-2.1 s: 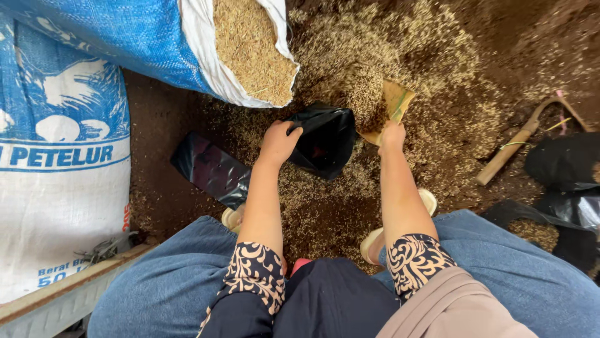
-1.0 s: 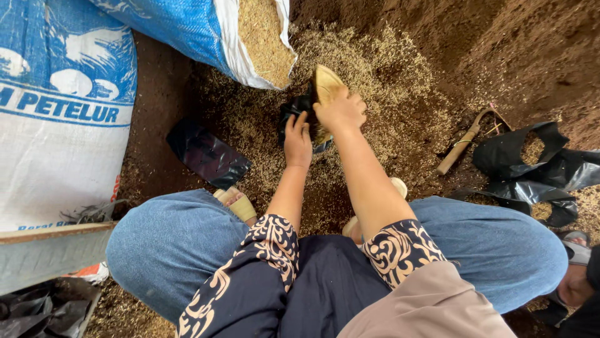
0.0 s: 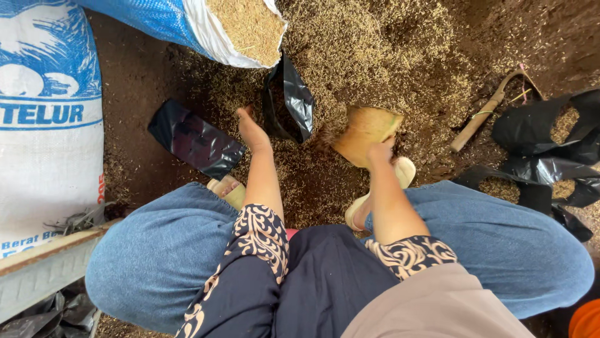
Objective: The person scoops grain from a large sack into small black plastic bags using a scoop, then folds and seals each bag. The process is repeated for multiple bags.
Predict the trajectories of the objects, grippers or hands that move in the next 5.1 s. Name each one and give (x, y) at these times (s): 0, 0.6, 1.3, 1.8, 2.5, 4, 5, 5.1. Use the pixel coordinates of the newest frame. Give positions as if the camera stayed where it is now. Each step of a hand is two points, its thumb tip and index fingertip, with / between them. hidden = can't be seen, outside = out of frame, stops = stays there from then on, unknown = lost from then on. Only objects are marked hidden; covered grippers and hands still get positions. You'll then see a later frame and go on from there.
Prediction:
black plastic bag: (288, 101) (288, 101) (288, 101) (305, 89) (282, 107) (293, 104) (315, 102) (312, 99)
yellow plastic scoop: (367, 134) (358, 86) (367, 83) (371, 75) (339, 95) (376, 92) (391, 92) (391, 92)
left hand: (238, 109)/(248, 109) (272, 60)/(279, 72) (349, 45)/(337, 46) (303, 102)/(291, 100) (265, 94)/(265, 96) (273, 97)/(262, 102) (289, 100)/(281, 105) (303, 109)/(297, 110)
right hand: (371, 138)/(388, 128) (357, 90)/(373, 80) (361, 86)/(374, 87) (372, 78)/(379, 76) (354, 94)/(353, 102) (375, 76)/(417, 73) (339, 80)/(348, 85) (319, 81)/(320, 96)

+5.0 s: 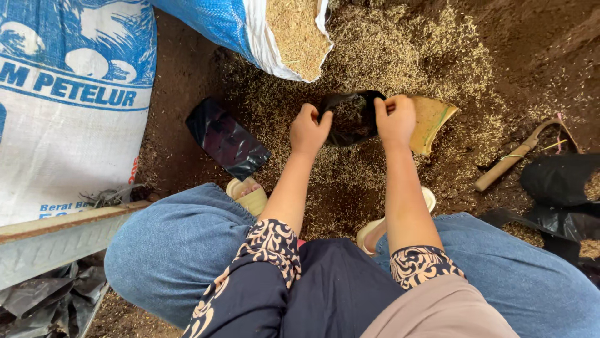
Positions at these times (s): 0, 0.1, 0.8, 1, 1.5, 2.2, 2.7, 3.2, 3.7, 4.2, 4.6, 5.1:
black plastic bag: (352, 118) (349, 115) (367, 122) (366, 119) (363, 126) (352, 106) (363, 106) (360, 100) (364, 114) (344, 102) (361, 111) (353, 120)
left hand: (326, 113)/(317, 117) (339, 124)/(332, 124) (332, 136)/(331, 132) (330, 107)/(327, 104) (342, 112)/(342, 106) (345, 124)/(333, 119) (360, 122)/(356, 120) (350, 110)/(341, 96) (350, 85)/(348, 81) (331, 117)/(315, 100) (350, 113)/(351, 114) (341, 130)/(342, 130)
right hand: (378, 101)/(386, 106) (358, 99)/(355, 113) (377, 108)/(373, 108) (344, 117)/(350, 125) (385, 126)/(394, 124) (377, 106)/(373, 100) (352, 119)/(351, 120) (351, 111)/(350, 110) (388, 107)/(392, 107) (377, 83)/(379, 79) (350, 126)/(354, 122) (333, 127)/(336, 107)

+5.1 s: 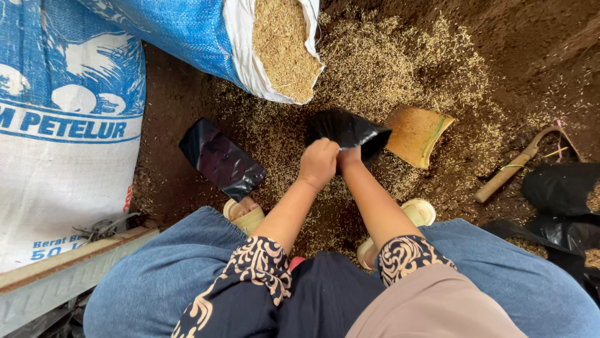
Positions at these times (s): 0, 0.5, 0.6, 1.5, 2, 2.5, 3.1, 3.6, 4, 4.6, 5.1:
black plastic bag: (348, 134) (337, 133) (334, 132) (335, 140) (334, 137) (337, 141) (332, 132) (321, 126) (321, 121) (334, 131) (334, 127)
yellow plastic scoop: (418, 135) (418, 135) (418, 135) (416, 131) (429, 83) (389, 100) (407, 90) (385, 111) (358, 107) (423, 121) (389, 123)
left hand: (334, 150)/(335, 150) (326, 158)/(313, 167) (321, 152)/(312, 159) (322, 134)/(292, 115) (322, 128)/(299, 116) (323, 132)/(304, 117) (319, 147)/(302, 160) (317, 147)/(314, 153) (321, 145)/(314, 140) (318, 143)/(311, 149) (311, 143)/(304, 150)
right hand: (328, 141)/(330, 121) (368, 121)/(370, 99) (366, 116)/(368, 103) (429, 137)/(445, 142) (426, 107)/(457, 88) (399, 104)/(405, 98) (412, 103)/(408, 105) (404, 124)/(403, 124) (381, 119)/(395, 85) (423, 138)/(460, 127) (393, 135)/(415, 134)

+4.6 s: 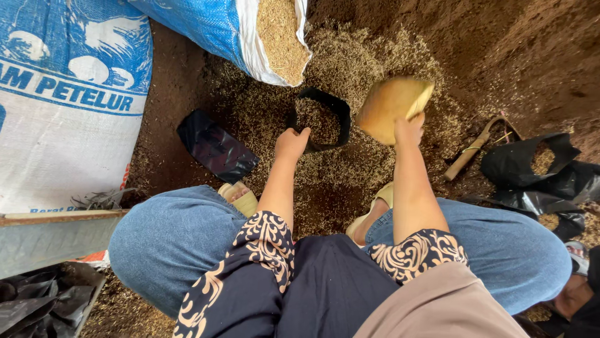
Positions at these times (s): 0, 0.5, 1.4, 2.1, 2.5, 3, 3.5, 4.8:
yellow plastic scoop: (394, 109) (366, 118) (374, 79) (387, 101) stops
left hand: (305, 130)/(299, 137) (299, 130)/(292, 137) (296, 118)/(290, 127) (306, 127)/(304, 130) (284, 112)/(283, 121) (283, 113)/(282, 129) (299, 132)/(291, 136) (295, 128)/(292, 139)
right hand: (395, 122)/(424, 112) (370, 128)/(389, 127) (382, 98)/(402, 68) (348, 103)/(363, 94) (343, 106)/(346, 107) (343, 103)/(347, 101) (302, 130)/(294, 114) (314, 154)/(312, 141)

